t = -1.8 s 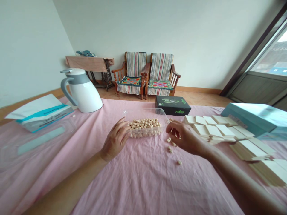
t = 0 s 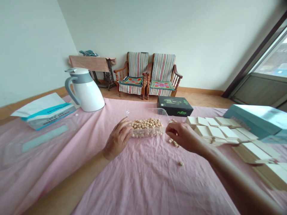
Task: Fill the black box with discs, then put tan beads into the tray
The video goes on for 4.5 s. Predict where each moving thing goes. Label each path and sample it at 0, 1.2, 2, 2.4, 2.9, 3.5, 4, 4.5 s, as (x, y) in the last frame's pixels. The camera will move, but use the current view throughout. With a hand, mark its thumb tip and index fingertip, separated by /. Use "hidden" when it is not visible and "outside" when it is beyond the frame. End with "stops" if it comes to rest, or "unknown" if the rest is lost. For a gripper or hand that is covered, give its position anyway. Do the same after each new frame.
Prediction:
left hand: (131, 133)/(134, 129) (130, 132)/(134, 129) (130, 132)/(134, 129) (130, 131)/(134, 126) (129, 130)/(131, 121) stops
right hand: (170, 132)/(168, 135) (178, 154)/(175, 155) (173, 127)/(170, 123) (178, 141)/(176, 142) (180, 135)/(180, 134) (178, 124)/(177, 125) (177, 138)/(174, 138) (172, 115)/(170, 113)

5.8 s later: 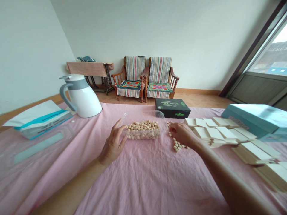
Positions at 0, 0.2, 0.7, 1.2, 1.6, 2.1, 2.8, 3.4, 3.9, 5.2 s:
right hand: (173, 131)/(171, 133) (173, 134)/(171, 136) (175, 124)/(173, 123) (171, 125)/(168, 127) (174, 122)/(170, 121) (173, 117)/(170, 116) (171, 117)/(169, 116) (171, 124)/(170, 126) (171, 118)/(169, 117) (165, 117)/(163, 114)

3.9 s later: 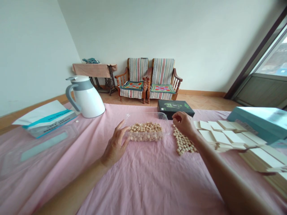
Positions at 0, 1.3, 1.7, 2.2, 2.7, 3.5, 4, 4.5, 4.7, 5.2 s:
right hand: (174, 120)/(172, 119) (168, 119)/(166, 116) (175, 126)/(173, 126) (176, 133)/(173, 132) (173, 120)/(171, 119) (172, 129)/(170, 131) (163, 120)/(161, 118) (170, 116)/(166, 114) (184, 123)/(179, 124) (181, 130)/(177, 131)

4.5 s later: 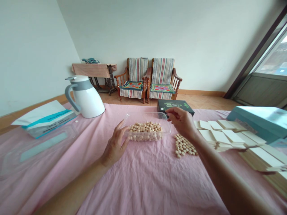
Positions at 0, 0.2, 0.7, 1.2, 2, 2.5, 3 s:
right hand: (170, 116)/(166, 114) (183, 122)/(178, 124) (181, 130)/(177, 131) (170, 117)/(167, 115) (174, 121)/(172, 121) (175, 134)/(173, 133) (176, 137)/(174, 136)

